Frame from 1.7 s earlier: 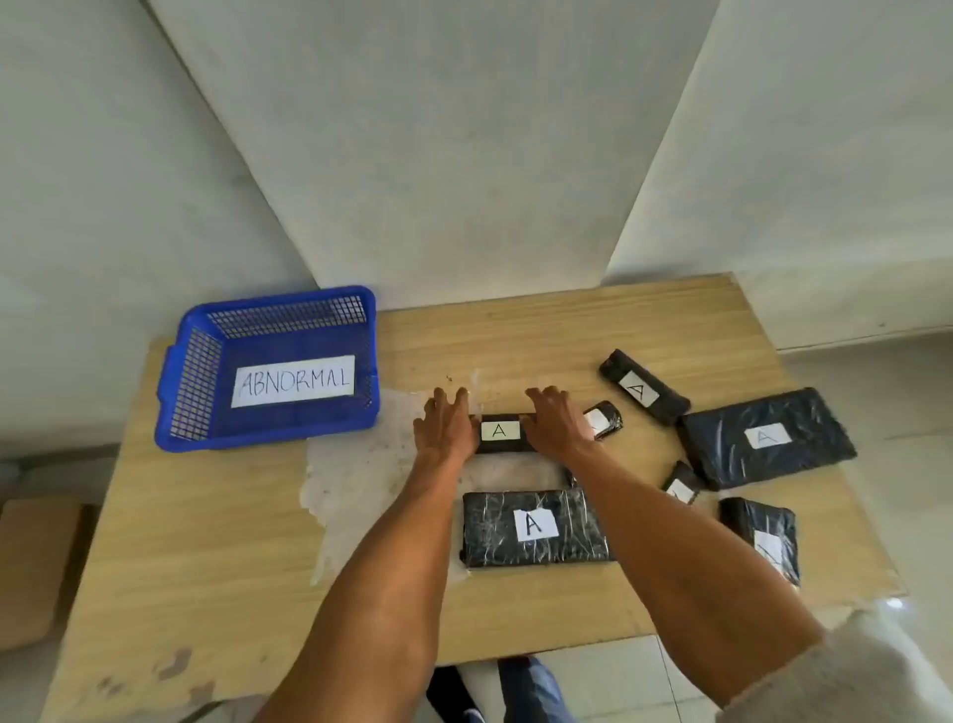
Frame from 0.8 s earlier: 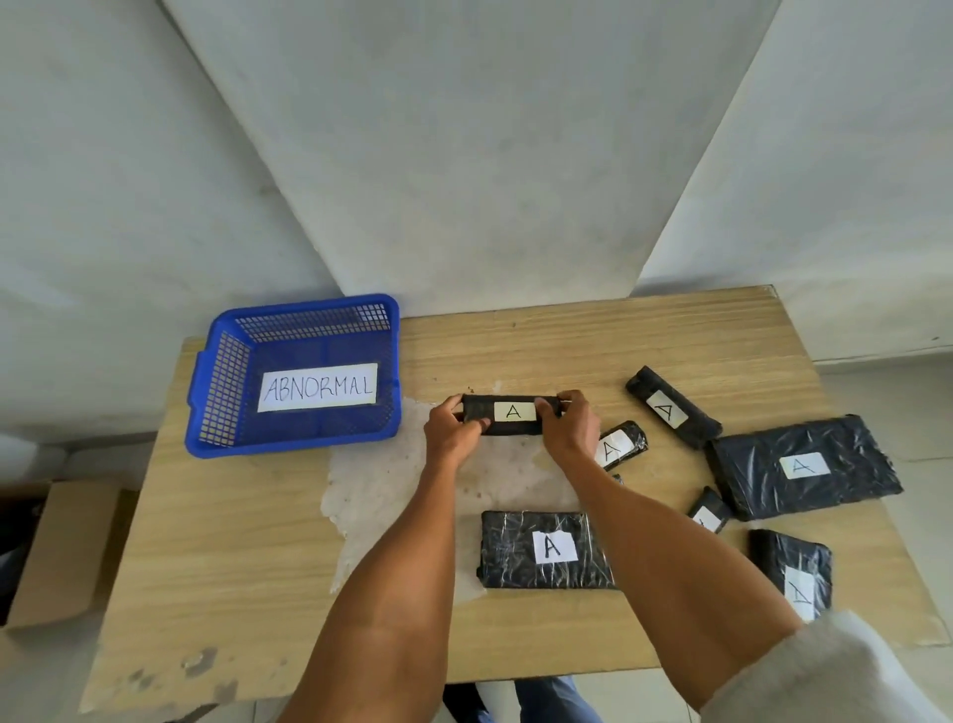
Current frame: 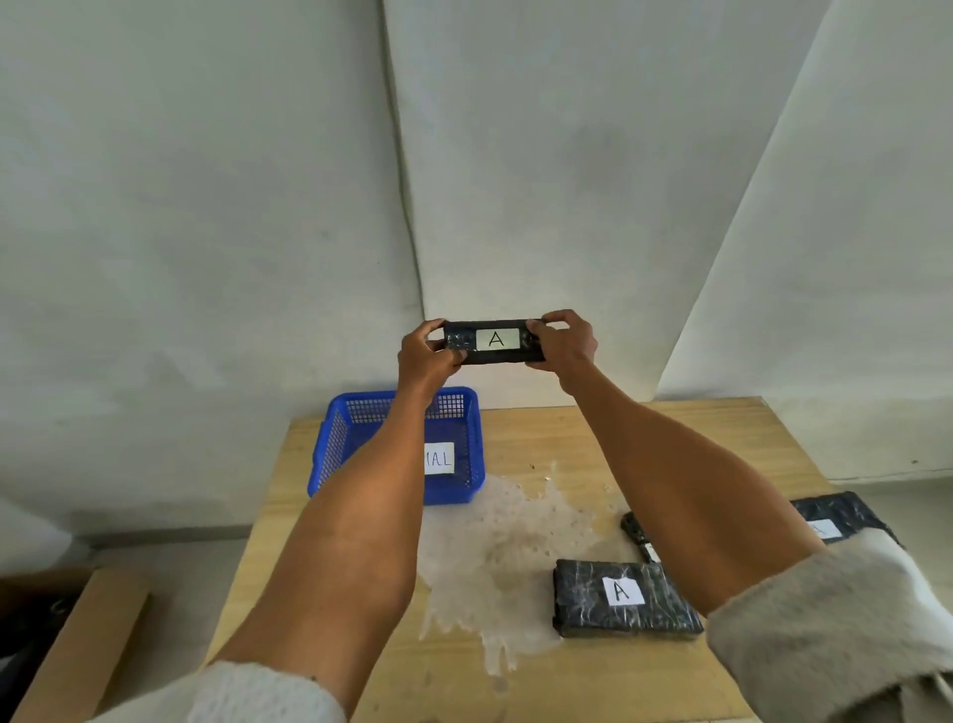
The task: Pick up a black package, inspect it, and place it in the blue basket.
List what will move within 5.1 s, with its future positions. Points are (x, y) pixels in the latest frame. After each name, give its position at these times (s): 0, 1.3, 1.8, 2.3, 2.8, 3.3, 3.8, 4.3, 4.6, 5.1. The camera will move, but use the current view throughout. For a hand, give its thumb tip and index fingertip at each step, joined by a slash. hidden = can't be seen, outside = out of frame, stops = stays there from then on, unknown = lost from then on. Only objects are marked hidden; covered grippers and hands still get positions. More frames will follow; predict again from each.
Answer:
long black package with cream A label: (493, 341) (519, 304) (530, 306) (514, 309) (517, 299) (528, 314) (514, 305) (510, 299) (514, 299) (506, 298)
left hand: (464, 358)/(446, 325) (473, 293)/(465, 285) (485, 311)/(477, 302) (472, 313)/(464, 308) (473, 297)/(462, 298) (487, 324)/(475, 309) (470, 303)/(455, 301) (471, 303)/(461, 290) (479, 310)/(464, 293) (466, 299)/(456, 295)
right hand: (530, 326)/(539, 324) (551, 324)/(564, 288) (569, 282)/(575, 289) (554, 294)/(564, 293) (543, 300)/(564, 284) (565, 290)/(578, 305) (550, 301)/(561, 290) (547, 318)/(561, 288) (560, 281)/(568, 292) (544, 289)/(558, 291)

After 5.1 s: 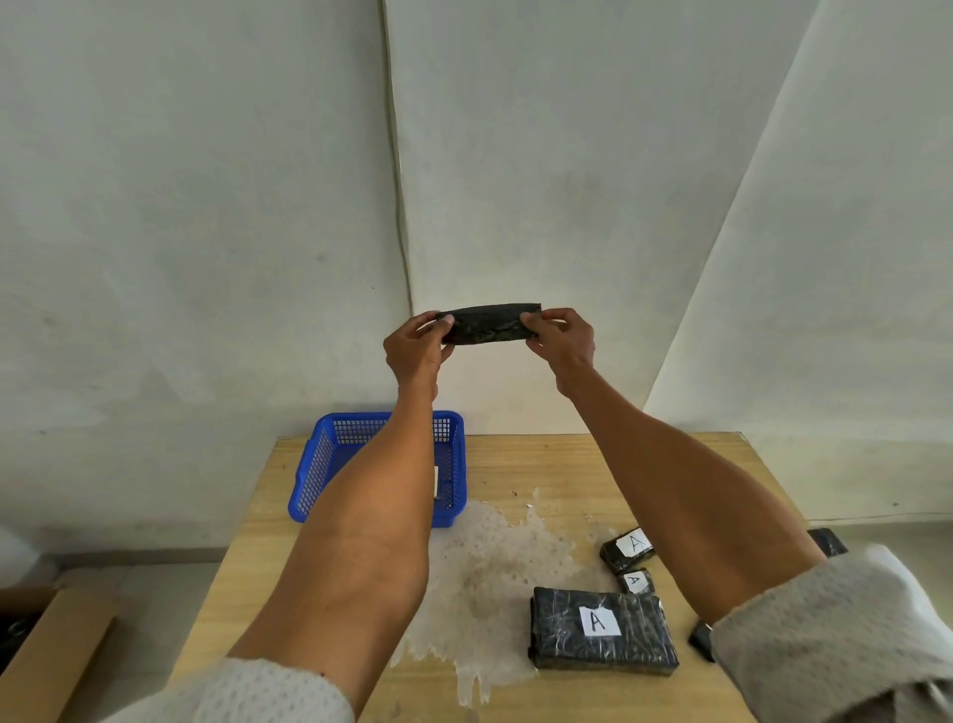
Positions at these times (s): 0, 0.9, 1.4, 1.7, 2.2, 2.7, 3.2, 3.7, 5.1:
long black package with cream A label: (490, 323) (506, 333) (507, 332) (504, 336) (521, 328) (522, 331) (514, 327) (483, 333) (466, 387)
left hand: (452, 323)/(444, 319) (469, 341)/(462, 324) (475, 345)/(463, 323) (466, 331)/(460, 319) (503, 312)/(504, 301) (500, 317)/(500, 307) (470, 329)/(467, 320) (472, 351)/(468, 358) (431, 409)/(427, 346)
right hand: (526, 317)/(540, 319) (542, 327)/(554, 327) (542, 319)/(552, 320) (538, 353)/(547, 334) (535, 361)/(533, 358) (540, 355)/(539, 356) (543, 336)/(551, 332) (505, 315)/(506, 299) (493, 367)/(501, 381)

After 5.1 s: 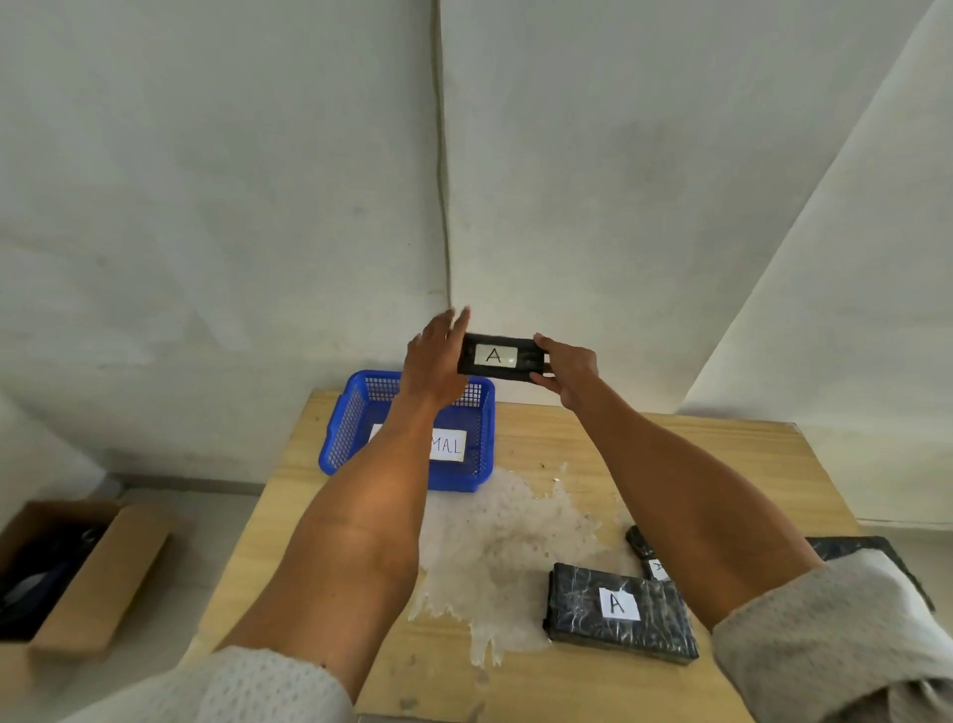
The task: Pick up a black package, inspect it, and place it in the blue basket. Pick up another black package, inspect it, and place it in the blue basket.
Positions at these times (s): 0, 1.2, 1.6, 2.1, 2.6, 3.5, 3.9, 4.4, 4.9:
long black package with cream A label: (500, 356) (400, 408) stops
small lumpy black package with white A label: (642, 541) (642, 541) (642, 541) (642, 541) (642, 541) (642, 541) (661, 531) (652, 499) (626, 378)
left hand: (462, 378)/(462, 310) (388, 420)/(398, 393) (386, 425)/(395, 397) (384, 420)/(396, 389) (378, 417)/(397, 389) (530, 439)/(541, 410) (646, 533)/(627, 528) (639, 497)/(626, 500) (604, 388)/(586, 374)
right hand: (531, 338)/(538, 353) (525, 460)/(539, 452) (517, 469)/(540, 456) (517, 470)/(540, 456) (518, 470)/(541, 456) (602, 495)/(615, 485) (669, 526)/(685, 506) (674, 506)/(686, 502) (658, 368)/(670, 379)

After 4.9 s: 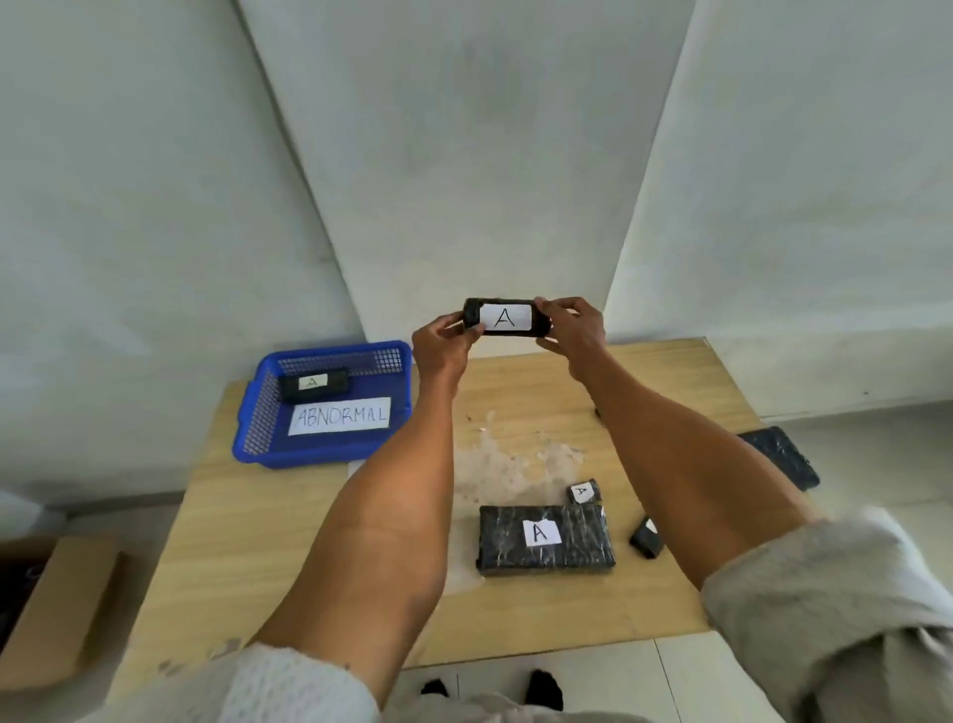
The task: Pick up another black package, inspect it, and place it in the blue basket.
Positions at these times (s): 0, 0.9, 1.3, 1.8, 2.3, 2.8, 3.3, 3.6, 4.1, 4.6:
small lumpy black package with white A label: (506, 318) (448, 291) (458, 281) (471, 278) (463, 276) (459, 274) (460, 278) (460, 280) (466, 285) (455, 281)
left hand: (483, 331)/(467, 320) (406, 279)/(400, 300) (423, 275)/(415, 287) (447, 296)/(427, 283) (429, 277)/(417, 280) (423, 273)/(413, 283) (421, 274)/(411, 286) (425, 289)/(419, 280) (434, 303)/(421, 283) (414, 276)/(403, 280)
right hand: (533, 302)/(547, 312) (475, 312)/(488, 279) (486, 303)/(500, 272) (503, 263)/(514, 268) (494, 250)/(503, 264) (485, 258)/(497, 260) (479, 280)/(495, 264) (494, 279)/(498, 271) (490, 261)/(502, 264) (478, 288)/(491, 263)

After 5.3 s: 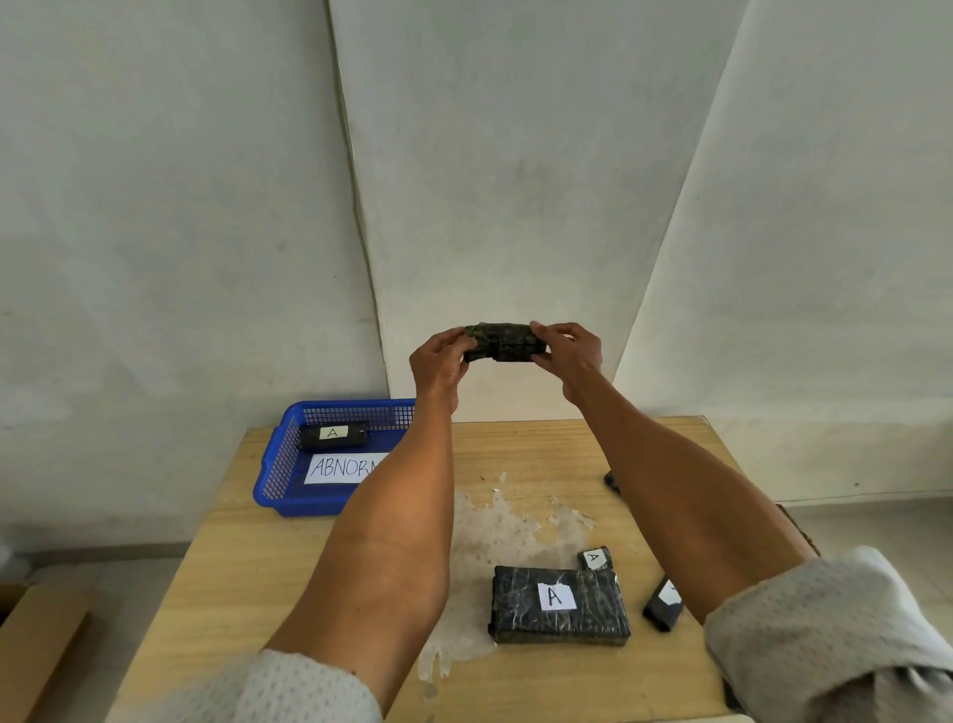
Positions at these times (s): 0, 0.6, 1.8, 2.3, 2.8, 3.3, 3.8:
small lumpy black package with white A label: (503, 341) (501, 338) (512, 335) (485, 333) (484, 338) (495, 369) (476, 393)
left hand: (475, 345)/(468, 333) (473, 332)/(463, 333) (485, 331)/(477, 326) (467, 347)/(468, 350) (471, 330)/(472, 343) (469, 363)/(462, 330) (467, 415)/(468, 383)
right hand: (532, 324)/(543, 335) (524, 334)/(537, 330) (537, 345)/(537, 350) (508, 333)/(512, 317) (501, 333)/(504, 325) (510, 373)/(515, 352) (498, 398)/(497, 375)

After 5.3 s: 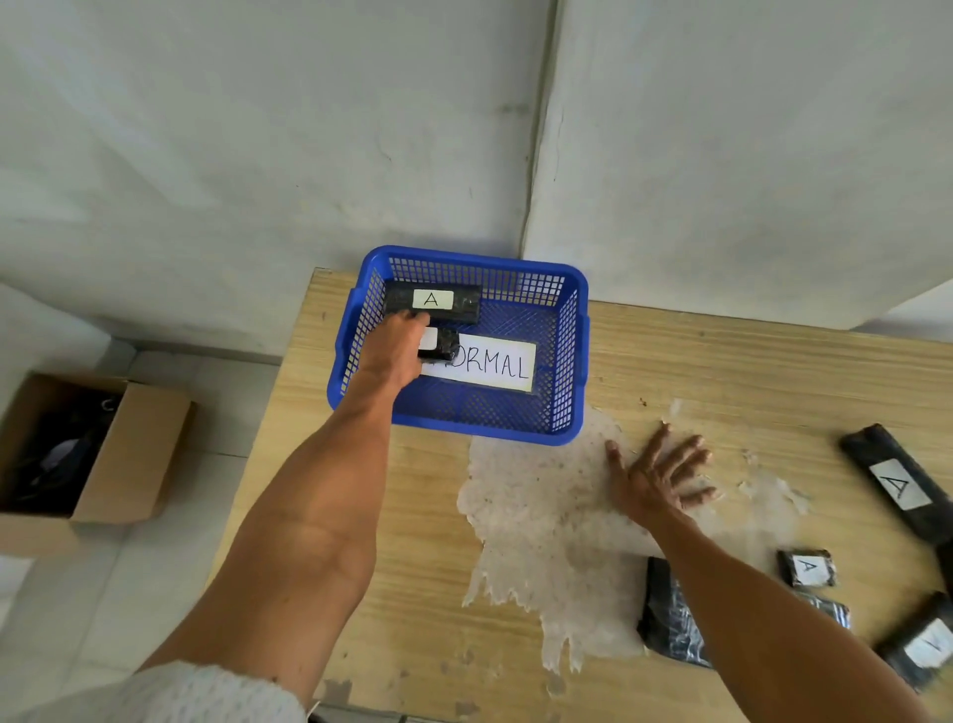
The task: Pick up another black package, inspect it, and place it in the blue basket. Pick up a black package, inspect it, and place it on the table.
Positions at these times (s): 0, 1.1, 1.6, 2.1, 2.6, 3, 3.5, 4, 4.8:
small lumpy black package with white A label: (426, 341) (411, 396) (411, 397) (404, 393) stops
slim black package with white A label: (923, 644) (923, 644) (923, 644) (923, 644) (923, 644) (923, 644) (942, 652) (924, 584) (809, 390)
left hand: (405, 361)/(419, 326) (398, 413)/(413, 383) (395, 408)/(414, 383) (484, 357)/(478, 333) (730, 436)/(732, 411) (875, 558)/(863, 527) (853, 618)/(819, 573) (902, 574)/(845, 506) (731, 428)/(722, 363)
right hand: (606, 446)/(660, 430) (604, 447)/(659, 434) (605, 446)/(660, 433) (612, 450)/(668, 427) (698, 480)/(702, 438) (933, 574)/(943, 557) (901, 661)/outside (921, 635)/(928, 567) (893, 380)/(893, 380)

